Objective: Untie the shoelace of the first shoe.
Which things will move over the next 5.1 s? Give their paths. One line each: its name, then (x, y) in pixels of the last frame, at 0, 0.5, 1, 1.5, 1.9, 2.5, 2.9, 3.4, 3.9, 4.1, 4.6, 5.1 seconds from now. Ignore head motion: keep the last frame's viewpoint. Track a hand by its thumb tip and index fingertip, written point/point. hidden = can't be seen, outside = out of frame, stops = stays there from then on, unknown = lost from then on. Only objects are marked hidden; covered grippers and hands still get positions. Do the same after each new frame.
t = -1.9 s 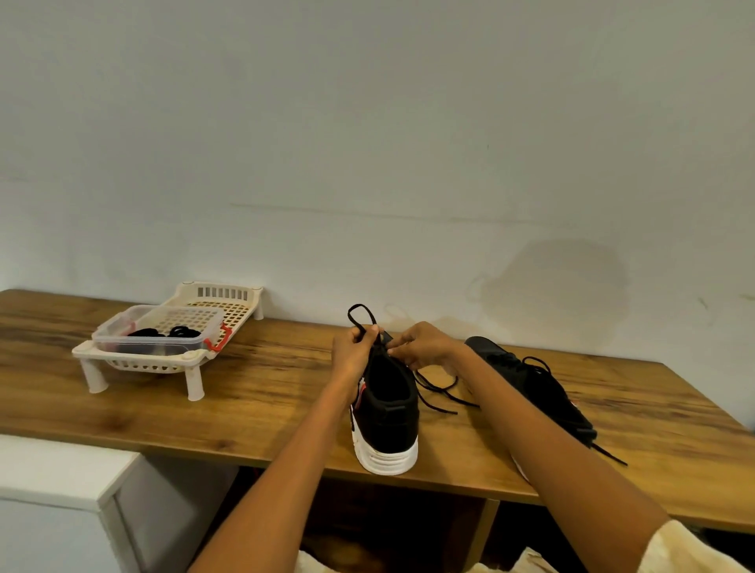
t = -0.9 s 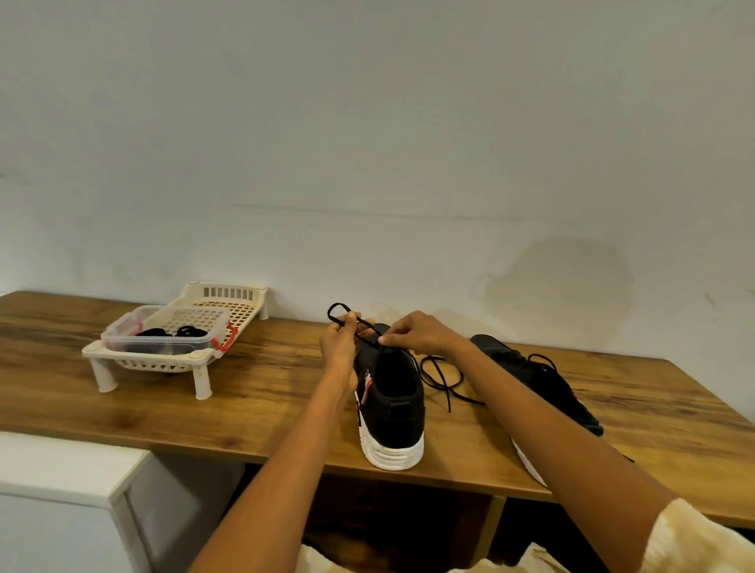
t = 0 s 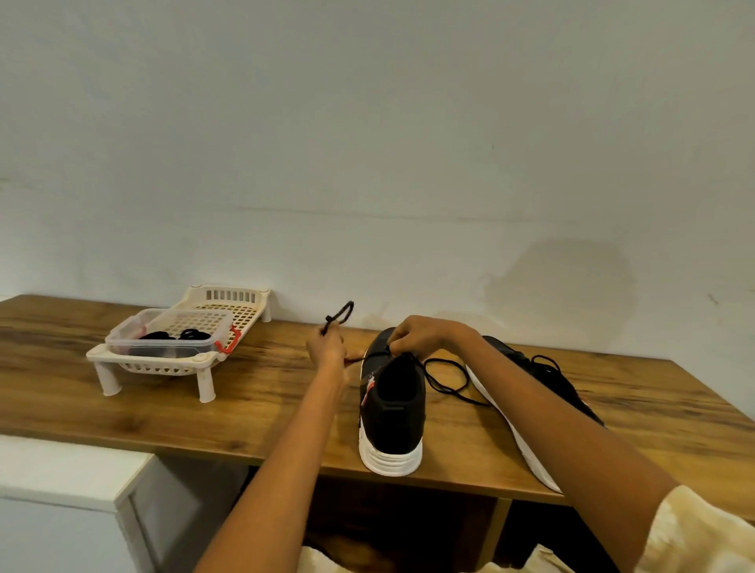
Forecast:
black shoelace: (360, 352) (380, 347) (396, 339) (407, 334) (395, 329) (399, 309) (394, 315) (400, 323) (416, 324) (432, 353) (415, 353) (445, 375)
left hand: (336, 325)/(342, 326) (372, 341)/(386, 332) (393, 332)/(390, 343) (399, 339)/(400, 342) (394, 307)/(398, 307) (398, 334)/(396, 340) (389, 283)/(392, 284) (388, 337)/(393, 343) (389, 356)/(396, 351) (392, 355)/(393, 352) (395, 348)/(397, 351) (397, 341)/(397, 355)
right hand: (393, 349)/(396, 357) (400, 337)/(394, 336) (409, 330)/(406, 332) (408, 306)/(412, 340) (400, 334)/(392, 337) (405, 264)/(401, 271) (391, 329)/(387, 327) (407, 292)/(399, 298) (442, 295)/(431, 300) (445, 342)/(441, 350) (395, 338)/(400, 348) (452, 345)/(456, 377)

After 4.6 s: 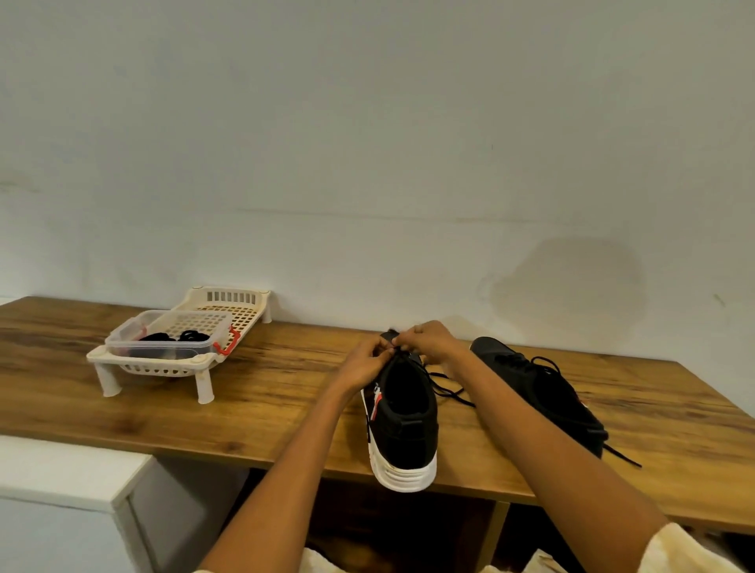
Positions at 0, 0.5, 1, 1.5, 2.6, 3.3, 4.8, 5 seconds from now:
black shoelace: (413, 354) (444, 377) (437, 376) (423, 359) (394, 329) (388, 326) (402, 302) (403, 299)
left hand: (393, 350)/(395, 353) (395, 343)/(395, 356) (382, 337)/(390, 346) (402, 346)/(404, 347) (390, 326)/(387, 329) (388, 317)/(392, 321) (408, 326)/(415, 329) (384, 307)/(393, 305)
right hand: (393, 339)/(398, 350) (451, 347)/(454, 379) (391, 346)/(400, 352) (392, 324)/(403, 332) (381, 295)/(388, 307) (383, 341)/(404, 340) (394, 254)/(393, 264) (421, 280)/(415, 292)

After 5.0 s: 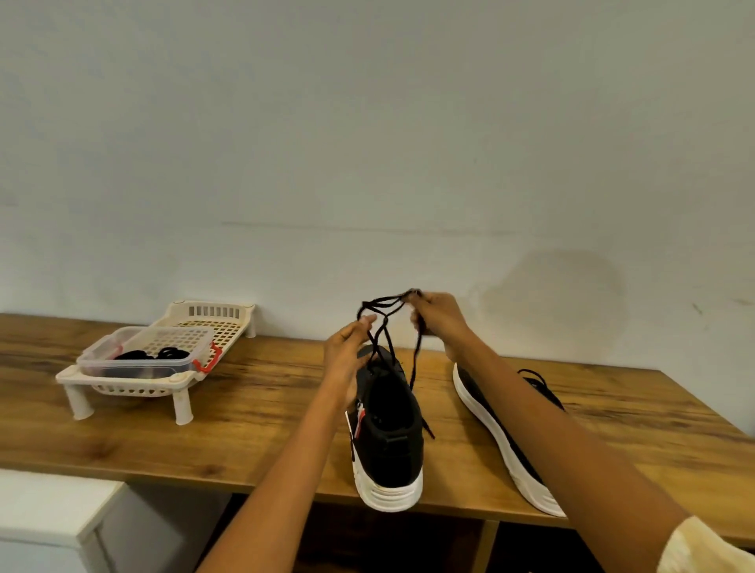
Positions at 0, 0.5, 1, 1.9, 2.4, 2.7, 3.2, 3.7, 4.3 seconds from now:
black shoelace: (388, 313) (383, 334) (373, 341) (409, 379) (380, 330) (413, 357) (427, 399) (384, 371) (381, 353)
left hand: (370, 321)/(378, 319) (372, 330)/(384, 329) (367, 328)/(380, 328) (358, 350)/(345, 346) (338, 332)/(339, 343) (269, 342)/(275, 350) (342, 355)/(336, 322) (367, 366)/(381, 363) (378, 333)/(379, 347)
right hand: (406, 294)/(401, 306) (370, 314)/(381, 327) (369, 353)/(396, 356) (402, 343)/(414, 358) (427, 287)/(435, 301) (507, 279)/(498, 286) (430, 350)/(432, 358) (388, 362)/(385, 367) (382, 360)/(384, 366)

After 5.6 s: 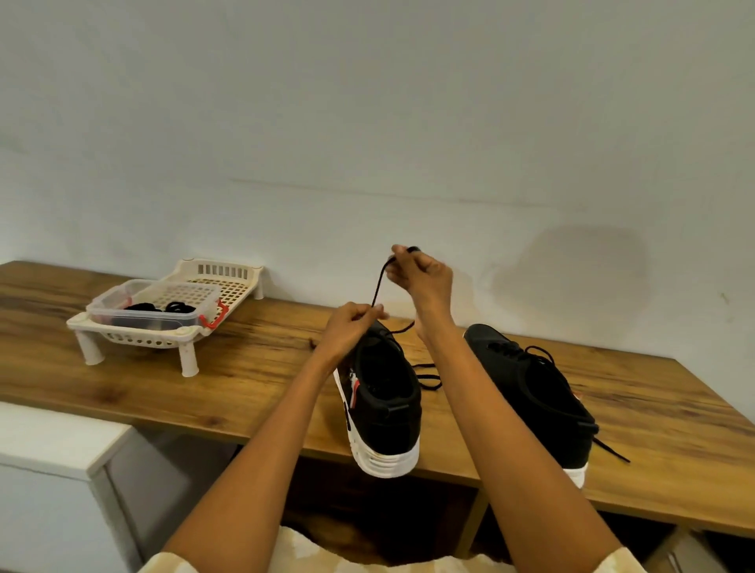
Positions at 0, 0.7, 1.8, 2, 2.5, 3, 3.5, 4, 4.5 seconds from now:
black shoelace: (383, 278) (387, 296) (388, 308) (422, 326) (416, 351) (385, 300) (381, 298) (390, 259) (363, 290)
left hand: (380, 303)/(390, 314) (360, 298)/(366, 301) (386, 292)/(387, 291) (369, 322)/(370, 324) (361, 312)/(369, 315) (394, 312)/(395, 310) (399, 306)/(385, 291) (386, 293)/(383, 282) (360, 274)/(366, 273)
right hand: (395, 250)/(390, 259) (384, 284)/(379, 290) (376, 318)/(372, 326) (417, 315)/(411, 322) (424, 309)/(431, 323) (377, 250)/(378, 267) (381, 260)/(378, 269) (397, 241)/(391, 255) (382, 319)/(381, 322)

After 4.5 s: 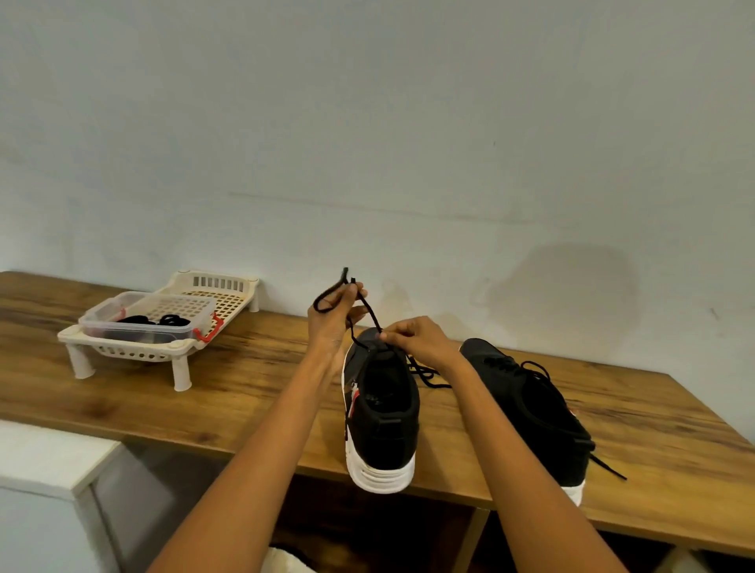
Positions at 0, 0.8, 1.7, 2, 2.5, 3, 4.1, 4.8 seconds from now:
black shoelace: (360, 305) (347, 346) (378, 296) (396, 249) (396, 204) (378, 122) (426, 232) (416, 272)
left hand: (357, 288)/(362, 287) (308, 330)/(333, 342) (379, 315)/(385, 315) (387, 293)/(395, 312) (415, 128)/(427, 134) (355, 46)/(351, 22) (441, 197)/(447, 221) (406, 189)/(418, 205)
right hand: (379, 333)/(377, 337) (385, 349)/(388, 358) (385, 254)/(377, 248) (420, 171)/(416, 162) (366, 254)/(380, 239) (344, 231)/(345, 235) (432, 161)/(434, 169) (439, 241)/(445, 237)

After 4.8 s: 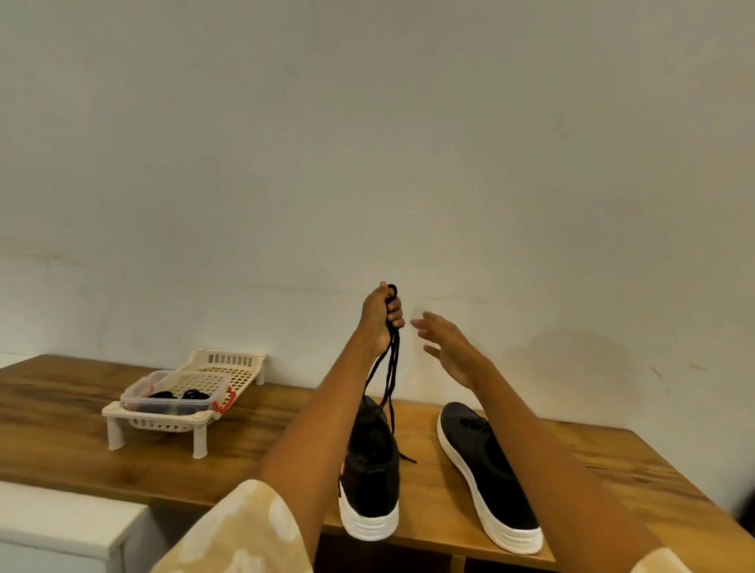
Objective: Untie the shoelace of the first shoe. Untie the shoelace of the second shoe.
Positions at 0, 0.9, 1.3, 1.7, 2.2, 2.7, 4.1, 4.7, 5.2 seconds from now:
black sneaker with white sole: (370, 470) (370, 470) (370, 470) (370, 470) (370, 470) (370, 470) (308, 432) (317, 441) (317, 441)
black shoelace: (392, 348) (432, 363) (449, 366) (461, 372) (585, 436) (598, 480) stops
black sneaker with white sole: (487, 476) (487, 476) (487, 476) (487, 476) (487, 476) (487, 476) (487, 476) (488, 485) (441, 475)
black shoelace: (477, 425) (477, 425) (477, 425) (477, 425) (477, 425) (477, 425) (477, 425) (485, 426) (451, 412)
left hand: (383, 285)/(392, 298) (450, 340)/(439, 373) (432, 331)/(448, 344) (444, 352)/(456, 359) (565, 404)/(584, 428) (561, 401)/(555, 418) (363, 384)/(363, 376) (479, 431)/(482, 427) (445, 416)/(440, 418)
right hand: (408, 324)/(415, 318) (453, 302)/(443, 323) (473, 352)/(458, 356) (463, 372)/(471, 381) (595, 418)/(585, 441) (600, 417)/(615, 437) (384, 390)/(380, 395) (500, 436)/(483, 433) (446, 400)/(440, 400)

